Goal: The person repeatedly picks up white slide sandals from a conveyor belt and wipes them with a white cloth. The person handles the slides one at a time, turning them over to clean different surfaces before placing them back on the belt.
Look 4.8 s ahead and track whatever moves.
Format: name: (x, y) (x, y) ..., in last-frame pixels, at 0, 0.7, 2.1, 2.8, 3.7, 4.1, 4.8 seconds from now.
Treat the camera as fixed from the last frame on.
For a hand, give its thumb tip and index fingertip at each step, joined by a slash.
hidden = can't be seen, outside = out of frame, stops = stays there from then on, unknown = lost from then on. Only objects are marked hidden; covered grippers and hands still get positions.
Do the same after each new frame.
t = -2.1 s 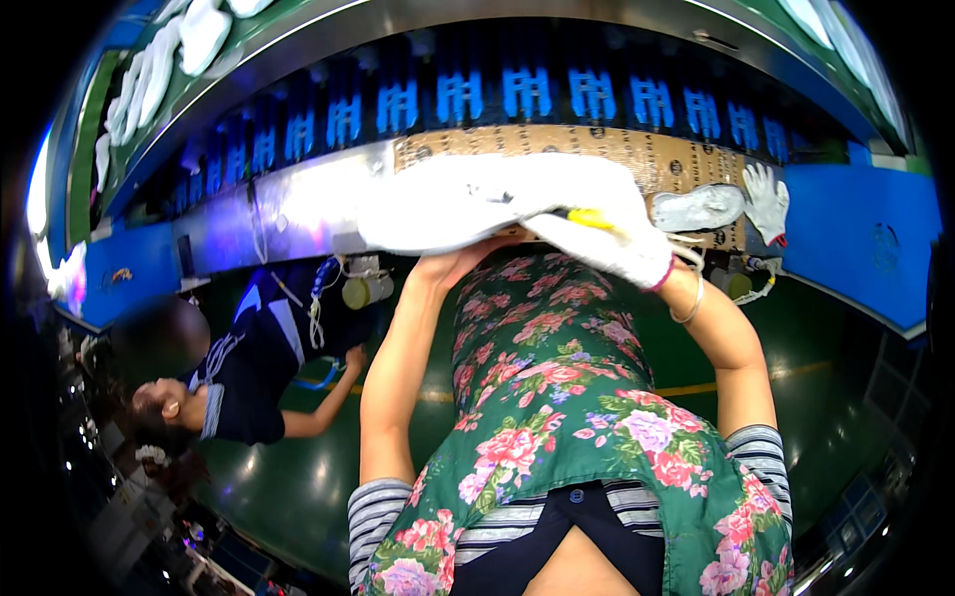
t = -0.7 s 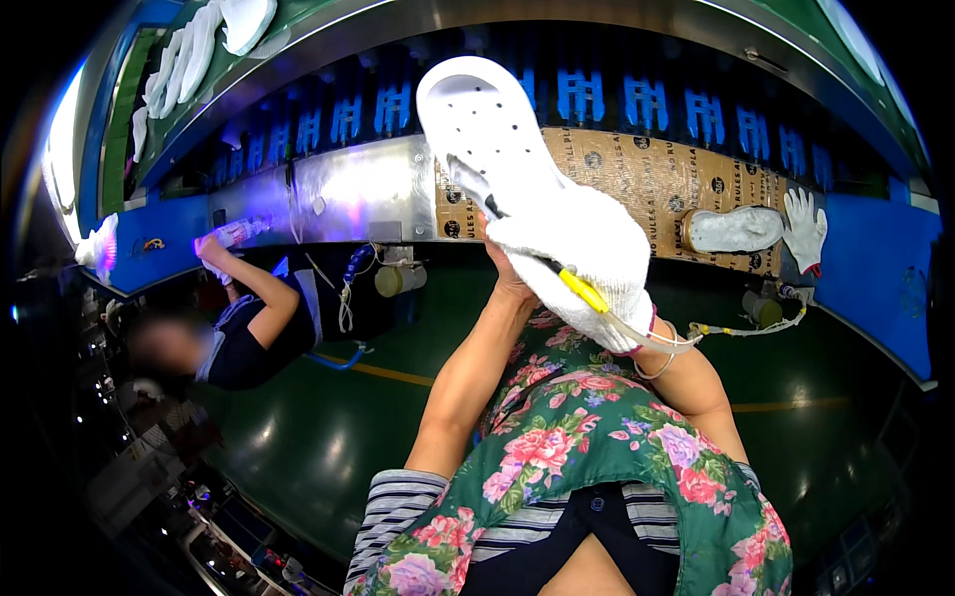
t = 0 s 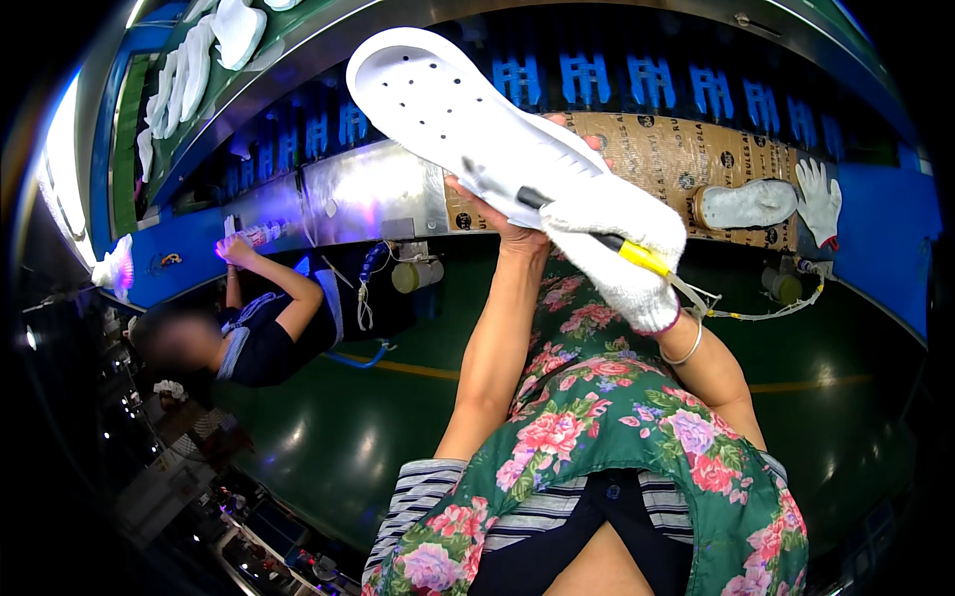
brush with yellow and black handle: (597, 235) (605, 266) (603, 295) (592, 293) (744, 251) (697, 240) (642, 213)
white slide sole: (475, 134) (472, 136) (572, 151) (558, 138) hidden hidden hidden
white slide sole: (237, 31) (237, 31) (237, 31) (237, 31) (237, 31) (237, 31) (303, 127)
left hand: (449, 182)/(544, 121) (424, 182)/(541, 113) (483, 131)/(596, 144) (472, 124)/(593, 136) unknown
right hand: (553, 252)/(560, 182) (563, 275)/(560, 261) (578, 292)/(556, 283) (566, 301)/(555, 294) (728, 245)/(734, 231) (686, 234)/(685, 221) (632, 215)/(626, 201)

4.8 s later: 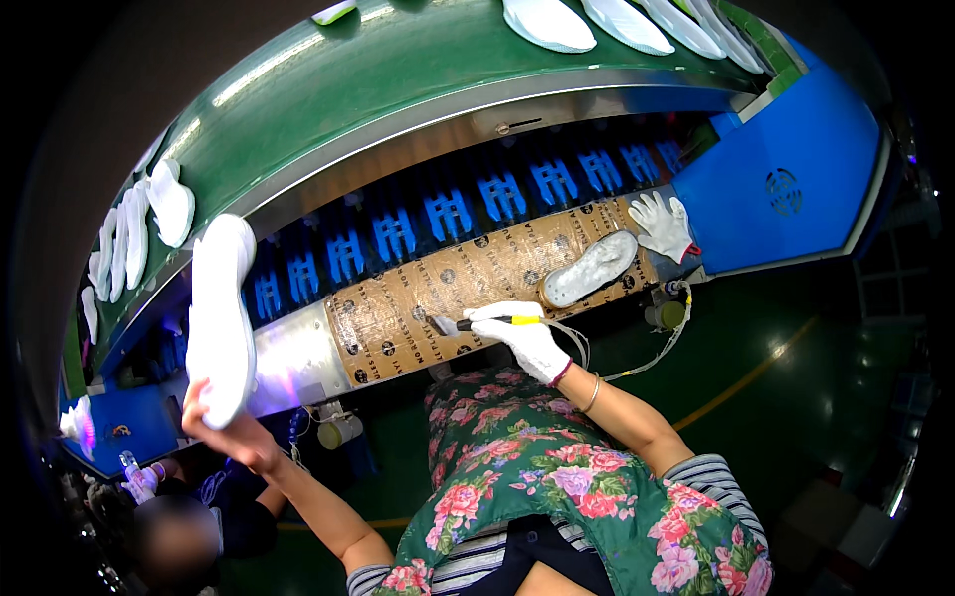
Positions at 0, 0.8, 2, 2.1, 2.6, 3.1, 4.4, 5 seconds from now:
brush with yellow and black handle: (489, 322) (425, 335) (426, 396) (434, 365) (425, 423) (427, 410) (441, 412) (429, 386)
white slide sole: (221, 317) (403, 385) (387, 358) (384, 365) (349, 353) (319, 342) (360, 329) (382, 354)
left hand: (231, 437)/(203, 405) (360, 375)/(438, 352) (364, 372)/(406, 336) (350, 366)/(395, 324) (314, 370)/(395, 337) (285, 360)/(363, 328) (340, 313)/(404, 310) (404, 310)/(417, 315)
right hand: (481, 327)/(473, 318) (409, 351)/(400, 337) (423, 404)/(397, 396) (423, 376)/(403, 366) (411, 425)/(390, 421) (414, 416)/(391, 411) (423, 412)/(405, 406) (428, 404)/(403, 394)

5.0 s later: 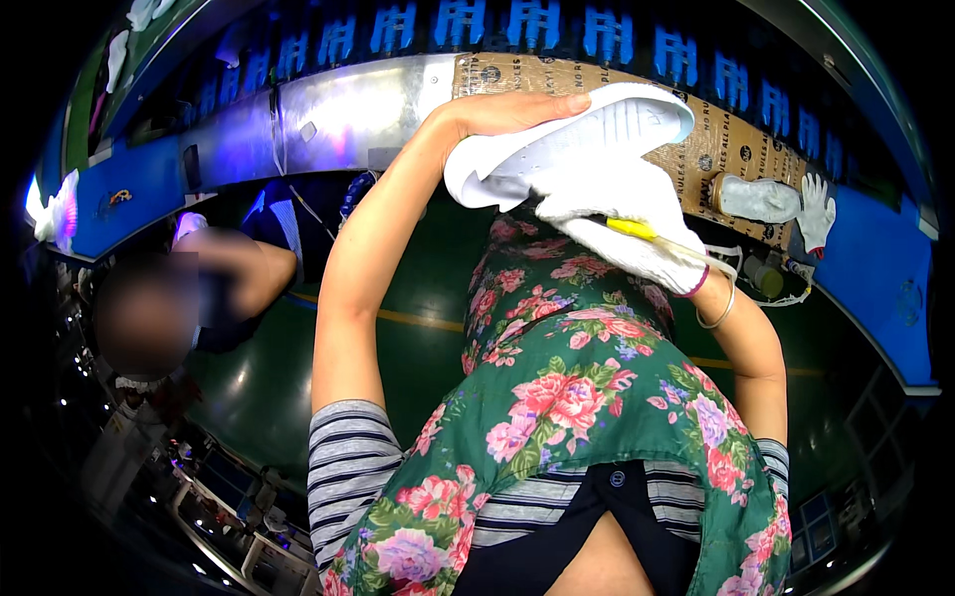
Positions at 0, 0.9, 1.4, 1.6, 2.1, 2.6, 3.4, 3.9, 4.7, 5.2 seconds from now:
brush with yellow and black handle: (585, 216) (622, 168) (631, 161) (612, 159) (609, 165) (591, 187) (644, 201) (609, 239) (624, 246) (599, 253)
white slide sole: (567, 146) (533, 128) (546, 88) (570, 81) (546, 58) (558, 49) (542, 44) (579, 51) (628, 81) (656, 117)
left hand: (587, 105)/(575, 119) (502, 118)/(537, 85) (472, 117)/(553, 80) (502, 117)/(569, 91) (470, 103)/(558, 65) (480, 81)/(592, 49) (450, 88)/(574, 42) (460, 68)/(581, 35) (506, 54)/(625, 74) (558, 61)/(640, 98)
right hand: (567, 236)/(546, 210) (604, 171)/(598, 158) (608, 163)/(606, 133) (591, 159)/(586, 118) (581, 171)/(588, 120) (579, 173)/(577, 149) (616, 198)/(623, 180) (592, 237)/(592, 222) (587, 248)/(582, 231) (574, 253)/(559, 244)

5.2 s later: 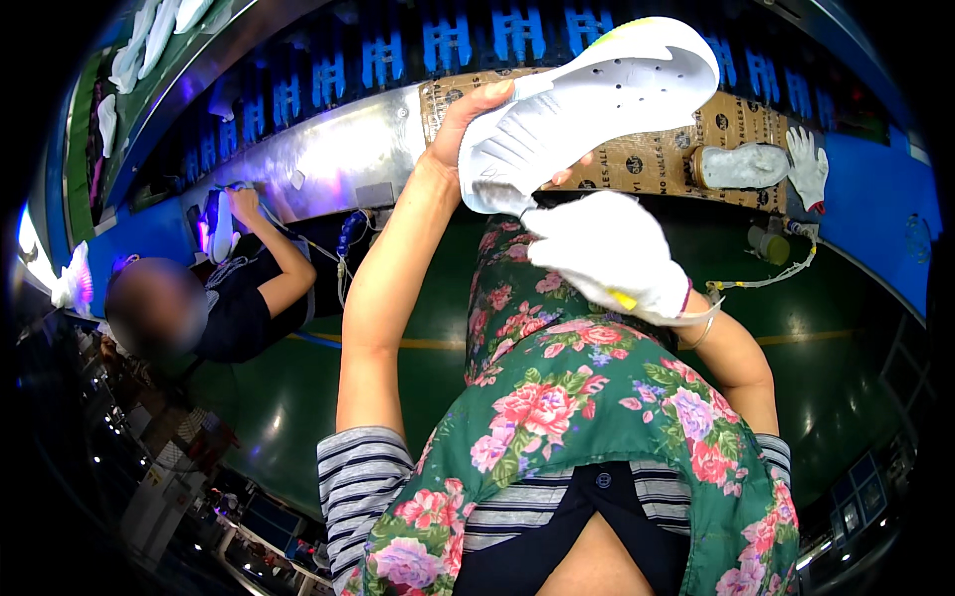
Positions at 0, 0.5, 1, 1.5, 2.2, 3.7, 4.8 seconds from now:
brush with yellow and black handle: (576, 256) (617, 207) (610, 228) (665, 176) (629, 168) (530, 166) (529, 253)
white slide sole: (582, 112) (562, 101) (556, 109) hidden hidden hidden hidden
white slide sole: (194, 12) (194, 12) (194, 12) (194, 12) (247, 15) (490, 152) (409, 105)
left hand: (494, 78)/(588, 93) (477, 66)/(572, 79) (462, 99)/(569, 108) unknown
right hand: (553, 260)/(534, 255) (594, 215)/(594, 202) (590, 238)/(583, 221) (655, 176)/(660, 160) (622, 166)/(620, 149) (522, 170)/(496, 156) (504, 248)/(481, 236)

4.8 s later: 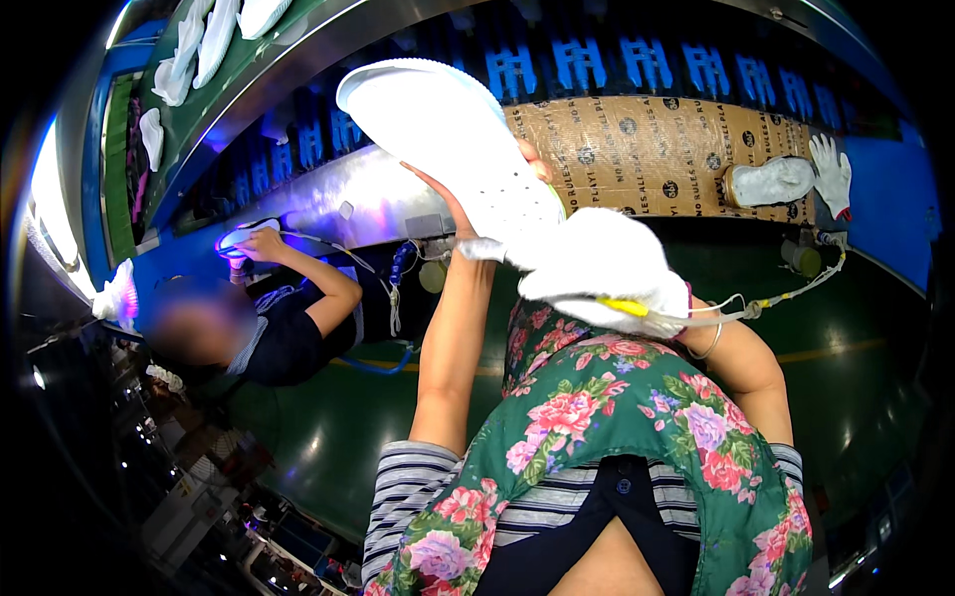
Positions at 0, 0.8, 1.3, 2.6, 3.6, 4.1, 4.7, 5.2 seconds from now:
brush with yellow and black handle: (567, 288) (557, 279) (560, 293) (598, 216) (569, 221) (561, 243) (612, 213) (633, 229)
white slide sole: (455, 153) (477, 131) (548, 164) (523, 174) (525, 137) (512, 122) (527, 109) (513, 111)
left hand: (401, 169)/(527, 156) (402, 139)/(525, 120) (501, 132)/(560, 145) (451, 175)/(519, 140) (480, 170)/(554, 116) (464, 152)/(552, 102) (464, 141)/(556, 89) (458, 140)/(547, 86)
right hand: (545, 282)/(524, 274) (545, 277)/(521, 272) (553, 301)/(526, 291) (583, 219)/(570, 207) (559, 222)/(554, 192) (546, 228)/(533, 213) (591, 216)/(586, 201) (604, 235)/(600, 224)

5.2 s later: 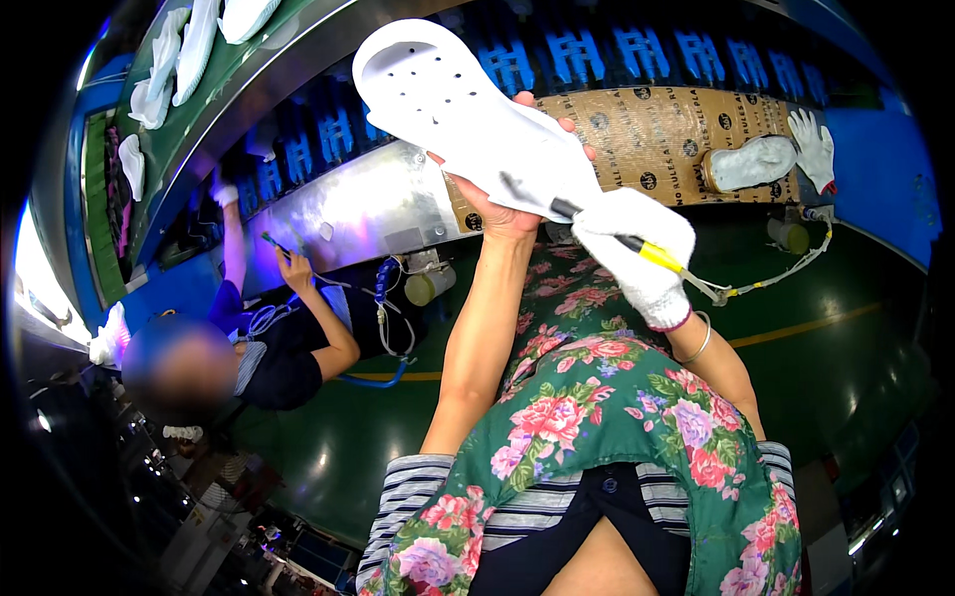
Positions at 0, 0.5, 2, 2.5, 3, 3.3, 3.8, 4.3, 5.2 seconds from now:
brush with yellow and black handle: (607, 232) (595, 260) (593, 267) (660, 157) (676, 213) (670, 211) (653, 216) (632, 215) (554, 226)
white slide sole: (475, 124) (486, 120) (554, 136) (568, 162) (530, 110) (494, 141) hidden hidden hidden
white slide sole: (248, 15) (248, 15) (248, 15) (248, 15) (248, 15) (248, 15) (248, 15) (243, 0) (496, 229)
left hand: (423, 158)/(508, 92) (422, 157)/(505, 88) (446, 122)/(558, 112) (485, 156)/(573, 140) (508, 211)/(502, 100) (453, 265)/(533, 111) outside (232, 77)/(220, 70) (430, 221)/(533, 204)
right hand: (578, 241)/(572, 231) (579, 257)/(570, 245) (571, 279)/(566, 265) (636, 153)/(634, 133) (668, 216)/(672, 201) (663, 213)/(666, 198) (644, 215)/(643, 199) (626, 213)/(621, 199) (533, 239)/(519, 218)

